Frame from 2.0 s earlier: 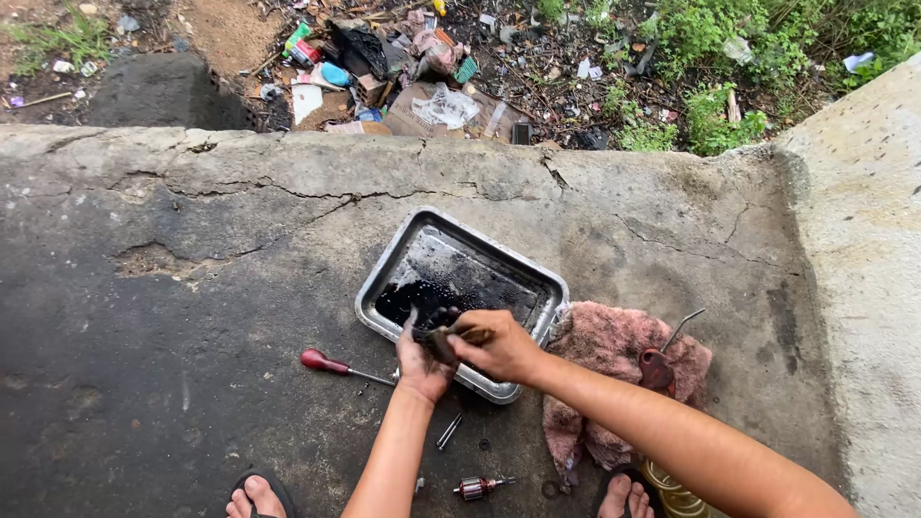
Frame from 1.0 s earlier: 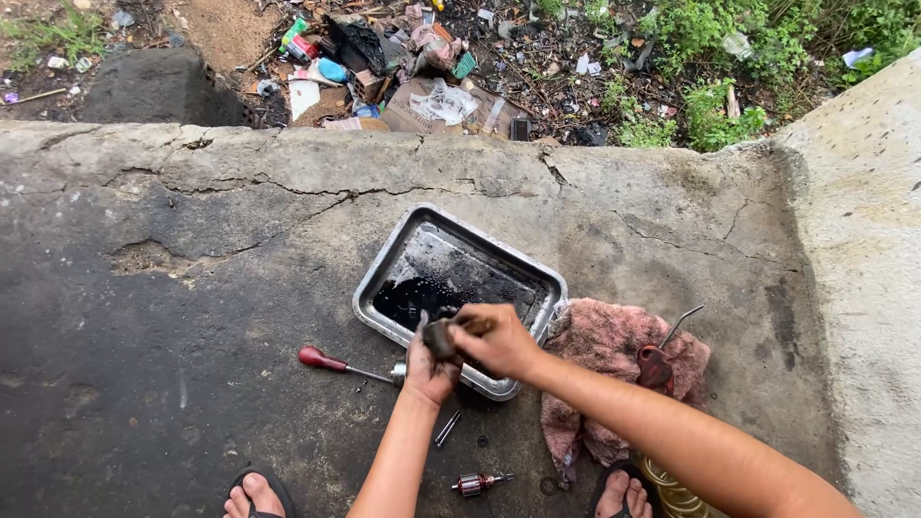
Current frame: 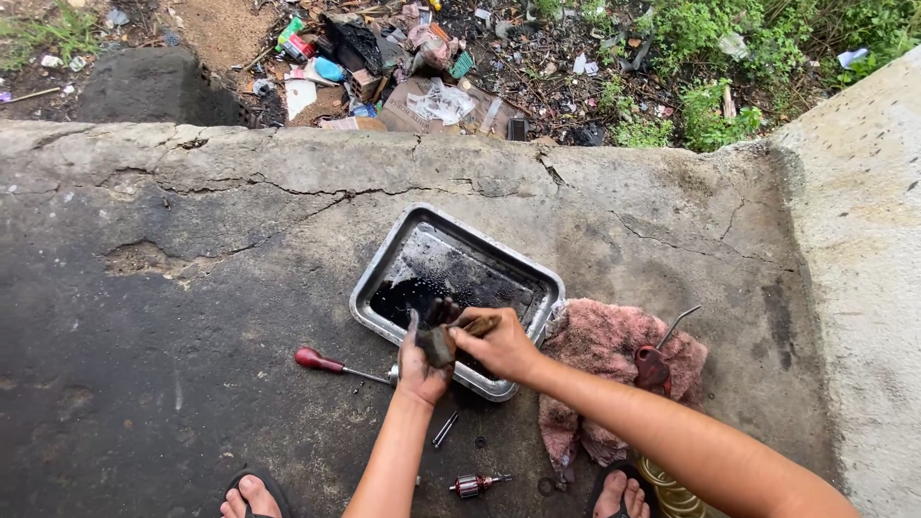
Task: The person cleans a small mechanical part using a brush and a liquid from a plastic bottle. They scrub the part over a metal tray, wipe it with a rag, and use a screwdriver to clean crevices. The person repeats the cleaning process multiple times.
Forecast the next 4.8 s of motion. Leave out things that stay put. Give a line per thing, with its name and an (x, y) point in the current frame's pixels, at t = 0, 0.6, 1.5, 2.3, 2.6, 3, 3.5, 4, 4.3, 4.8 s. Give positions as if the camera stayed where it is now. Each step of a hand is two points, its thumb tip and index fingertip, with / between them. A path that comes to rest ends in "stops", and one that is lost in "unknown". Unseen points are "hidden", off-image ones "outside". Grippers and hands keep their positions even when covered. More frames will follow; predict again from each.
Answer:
wooden-handled paintbrush: (453, 338) (462, 317) (456, 323) (446, 337) (447, 347) (440, 337) (440, 337) (443, 330) (441, 337) (445, 346)
left hand: (412, 308)/(438, 303) (413, 313)/(438, 315) (405, 316)/(428, 314) (391, 315)/(430, 327) (391, 316)/(447, 313) (390, 317)/(441, 317) (390, 314)/(438, 310) (392, 311)/(430, 321) (385, 306)/(441, 303) (392, 313)/(439, 314)
right hand: (454, 333)/(453, 337) (456, 314)/(460, 321) (455, 320)/(451, 317) (442, 340)/(442, 335) (443, 354)/(441, 343) (435, 344)/(432, 334) (435, 342)/(433, 334) (437, 335)/(436, 327) (436, 345)/(437, 336) (440, 354)/(440, 343)

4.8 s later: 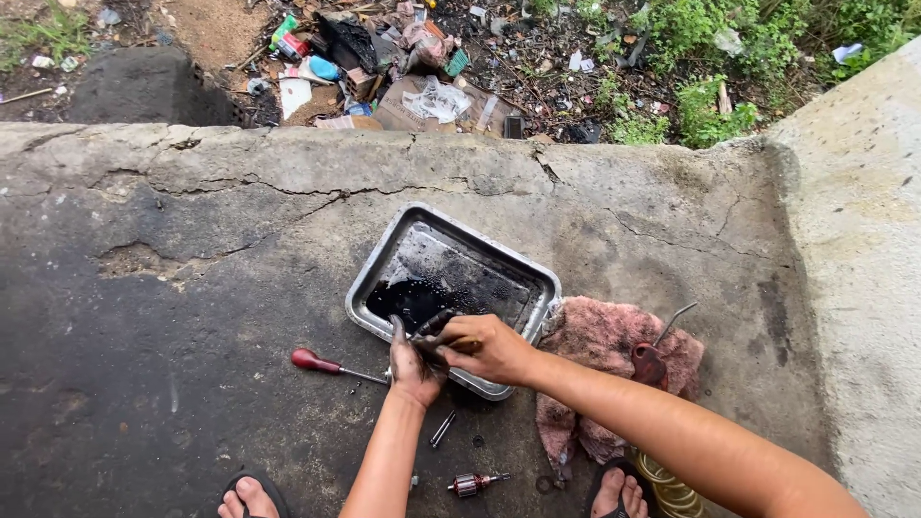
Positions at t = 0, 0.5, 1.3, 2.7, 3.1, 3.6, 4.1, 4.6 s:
wooden-handled paintbrush: (445, 347) (448, 344) (449, 306) (464, 341) (470, 340) (488, 345) (472, 307) (461, 326)
small greasy black motor part: (422, 342) (426, 345) (405, 340) (435, 355) (443, 351) (453, 345) (411, 329) (432, 338)
left hand: (392, 314)/(440, 315) (400, 318)/(439, 322) (400, 324)/(403, 319) (411, 324)/(447, 315) (425, 311)/(471, 312) (444, 321)/(453, 325) (387, 310)/(410, 312) (415, 317)/(440, 314)
right hand: (440, 355)/(440, 344) (443, 348)/(445, 339) (446, 304)/(449, 300) (463, 336)/(464, 335) (471, 345)/(471, 332) (481, 353)/(476, 340) (464, 310)/(466, 302) (461, 328)/(456, 320)

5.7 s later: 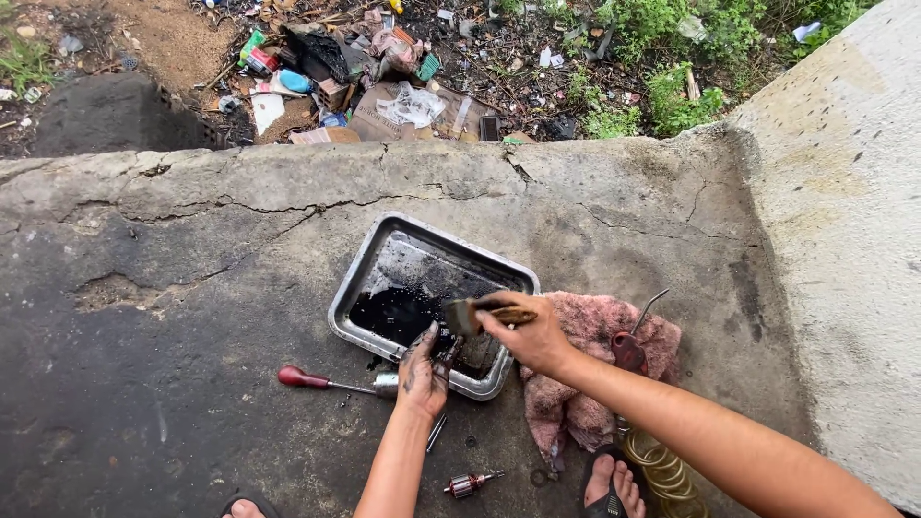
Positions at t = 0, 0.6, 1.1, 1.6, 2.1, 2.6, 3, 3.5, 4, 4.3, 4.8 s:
wooden-handled paintbrush: (482, 314) (474, 340) (480, 330) (478, 325) (479, 296) (449, 308) (443, 316) (444, 323) (448, 325) (461, 327) (470, 323)
small greasy black motor part: (442, 342) (447, 349) (453, 345) (450, 345) (429, 340) (414, 343) (424, 346) (426, 344) (425, 340) (434, 349) (449, 347)
left hand: (432, 329)/(438, 328) (432, 328)/(443, 326) (437, 330)/(450, 325) (441, 338)/(443, 330) (410, 340)/(415, 332) (399, 344)/(402, 333) (413, 343)/(415, 332) (419, 339)/(424, 327) (417, 332)/(424, 324) (426, 340)/(430, 333) (436, 343)/(438, 339)
right hand: (482, 317)/(478, 305) (476, 346)/(478, 340) (479, 326)/(483, 326) (471, 324)/(478, 326) (467, 297)/(474, 301) (441, 305)/(445, 306) (433, 320)/(435, 312) (437, 327)/(441, 317) (442, 333)/(444, 321) (458, 327)/(465, 322) (467, 327)/(471, 322)

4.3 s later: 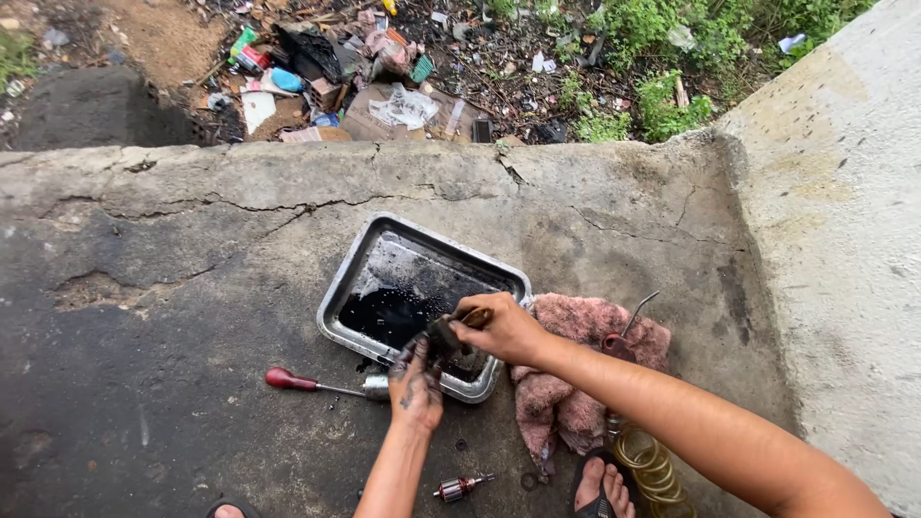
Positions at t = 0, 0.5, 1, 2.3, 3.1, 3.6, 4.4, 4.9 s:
wooden-handled paintbrush: (458, 328) (467, 323) (483, 313) hidden hidden (430, 314) (461, 329) (458, 344)
small greasy black motor part: (430, 350) (445, 348) (435, 342) (432, 343) (424, 340) (396, 333) (428, 351) (432, 354)
left hand: (423, 342)/(426, 334) (432, 344)/(435, 340) (421, 338)/(424, 330) (415, 339)/(424, 332) (417, 349)/(414, 332) (381, 339)/(383, 325) (412, 345)/(415, 334) (420, 351)/(431, 329)
right hand: (455, 328)/(462, 322) (464, 328)/(468, 323) (474, 315)/(481, 308) (484, 361)/(451, 332) (487, 347)/(473, 330) (420, 323)/(420, 316) (454, 329)/(453, 313) (453, 347)/(448, 336)

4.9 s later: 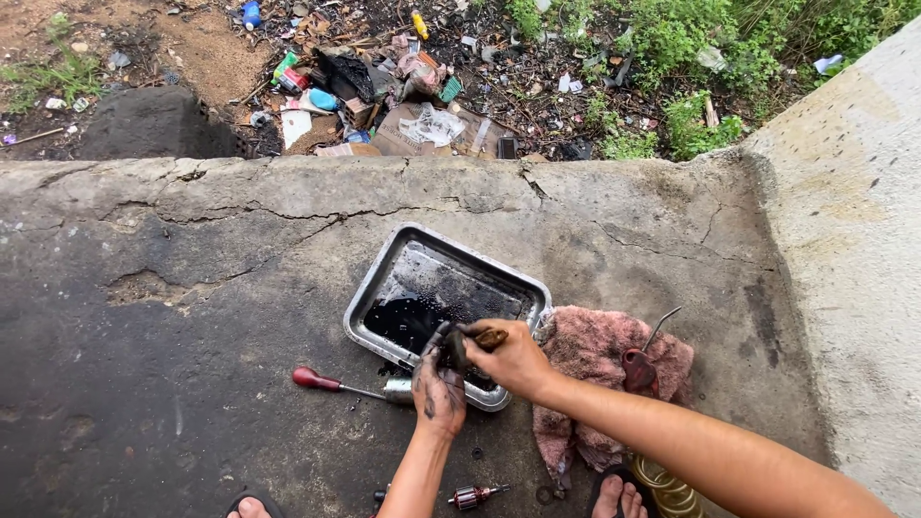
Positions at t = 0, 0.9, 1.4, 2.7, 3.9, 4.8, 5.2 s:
wooden-handled paintbrush: (471, 342) (464, 339) (469, 330) (478, 325) (490, 330) (496, 314) (495, 330)
small greasy black motor part: (445, 353) (440, 343) (442, 334) (450, 333) (440, 343) (427, 322) (410, 334)
left hand: (433, 349)/(445, 328) (425, 345)/(440, 320) (429, 338)/(441, 311) (431, 342)/(447, 326) (420, 336)/(430, 327) (428, 327)/(427, 308) (401, 310)/(411, 317)
right hand: (466, 345)/(461, 334) (458, 341)/(454, 330) (463, 332)/(463, 321) (467, 326)/(465, 314) (485, 330)/(479, 317) (490, 312)/(491, 305) (496, 379)/(501, 353)

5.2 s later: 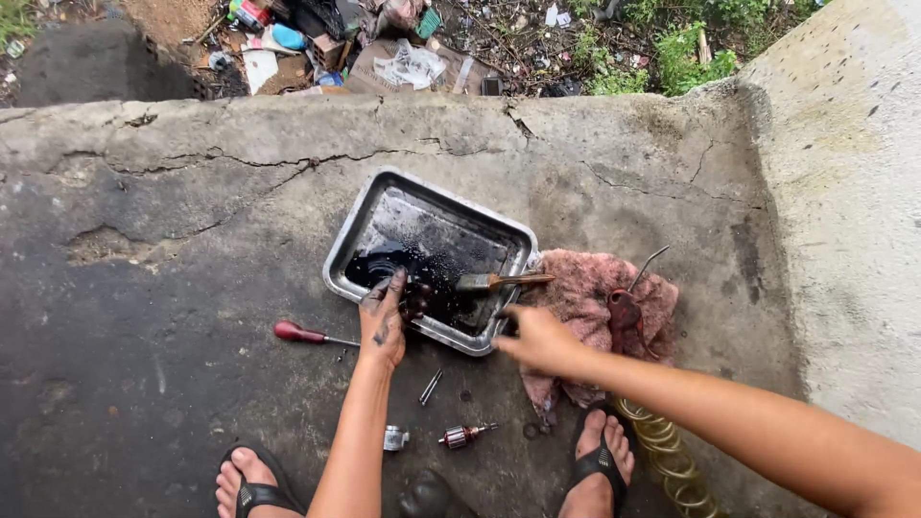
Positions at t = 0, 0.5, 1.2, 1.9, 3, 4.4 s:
small greasy black motor part: (410, 298) (406, 305) (436, 305) (465, 312) (470, 322) (465, 314)
grimy plastic bottle: (429, 496) (428, 503) (523, 412) (641, 301) (628, 303) (644, 294)
left hand: (400, 274)/(411, 281) (408, 280)/(407, 284) (433, 289)/(435, 281) (447, 297)/(458, 289) (466, 311)/(473, 294) (480, 322)/(470, 296)
right hand: (496, 342)/(501, 317) outside/(460, 476) (530, 357)/(517, 359) (619, 322)/(643, 295) (584, 334)/(613, 302) (618, 314)/(635, 288)

